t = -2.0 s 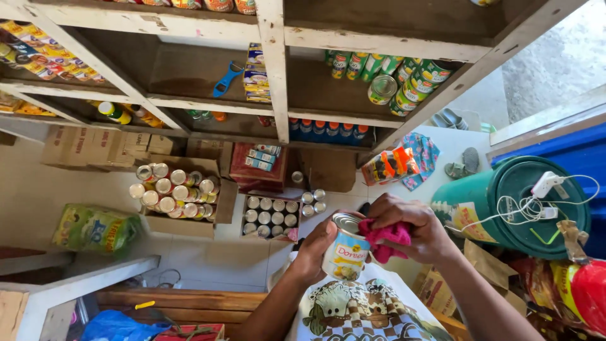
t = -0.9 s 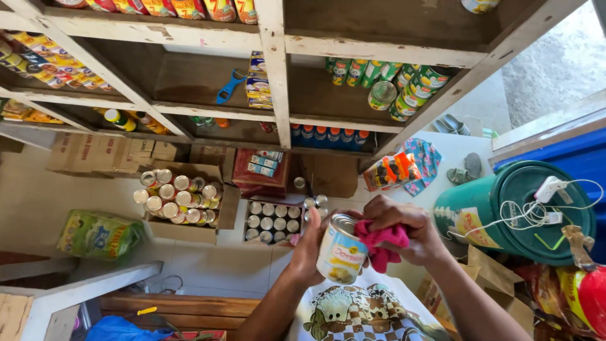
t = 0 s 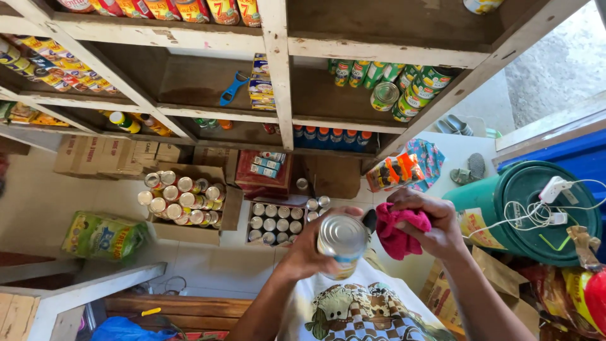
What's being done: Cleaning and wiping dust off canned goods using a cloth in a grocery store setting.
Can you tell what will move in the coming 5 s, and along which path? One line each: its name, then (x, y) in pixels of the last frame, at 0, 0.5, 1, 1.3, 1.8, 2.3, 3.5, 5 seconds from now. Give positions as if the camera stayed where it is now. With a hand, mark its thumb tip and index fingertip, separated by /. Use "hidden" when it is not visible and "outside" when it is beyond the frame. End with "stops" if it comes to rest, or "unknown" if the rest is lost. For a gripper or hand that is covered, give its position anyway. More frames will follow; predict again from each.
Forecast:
Doreen milk can with blue and white label: (342, 244) (340, 237) (342, 235) (342, 240) (343, 237) (340, 232) (338, 225) (343, 231)
pink cloth: (400, 230) (378, 246) (375, 239) (364, 240) (362, 236) (367, 234) (372, 249) (364, 235)
left hand: (339, 265)/(359, 216) (357, 261)/(348, 211) (360, 246)/(351, 210) (363, 248)/(357, 213) (363, 245)/(354, 209) (359, 242)/(348, 206) (357, 232)/(341, 200) (354, 237)/(350, 202)
right hand: (395, 228)/(392, 214) (374, 257)/(362, 230) (363, 242)/(360, 228) (354, 243)/(348, 230) (355, 237)/(352, 224) (361, 235)/(358, 221) (365, 232)/(357, 223) (357, 228)/(353, 222)

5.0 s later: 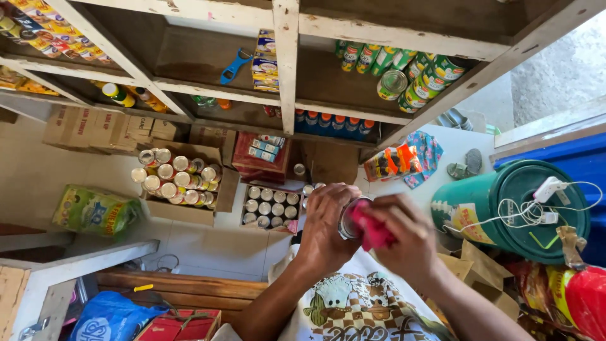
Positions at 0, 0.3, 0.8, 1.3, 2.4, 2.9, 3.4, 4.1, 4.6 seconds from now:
Doreen milk can with blue and white label: (349, 220) (347, 221) (354, 213) (344, 215) (349, 222) (346, 223) (332, 225) (343, 228) (344, 234)
pink cloth: (372, 225) (372, 222) (353, 241) (364, 244) (375, 221) (368, 221) (408, 224) (376, 255) (370, 253)
left hand: (359, 227)/(360, 191) (360, 228)/(356, 193) (359, 228)/(354, 194) (358, 225)/(347, 192) (365, 229)/(354, 195) (364, 230)/(354, 196) (359, 247)/(335, 198) (324, 219)/(348, 197) (333, 212)/(353, 204)
right hand: (364, 218)/(362, 211) (362, 213)/(361, 204) (347, 231)/(344, 221) (360, 240)/(352, 225) (366, 222)/(364, 206) (362, 222)/(358, 208) (396, 226)/(399, 211) (363, 244)/(367, 241) (360, 246)/(352, 241)

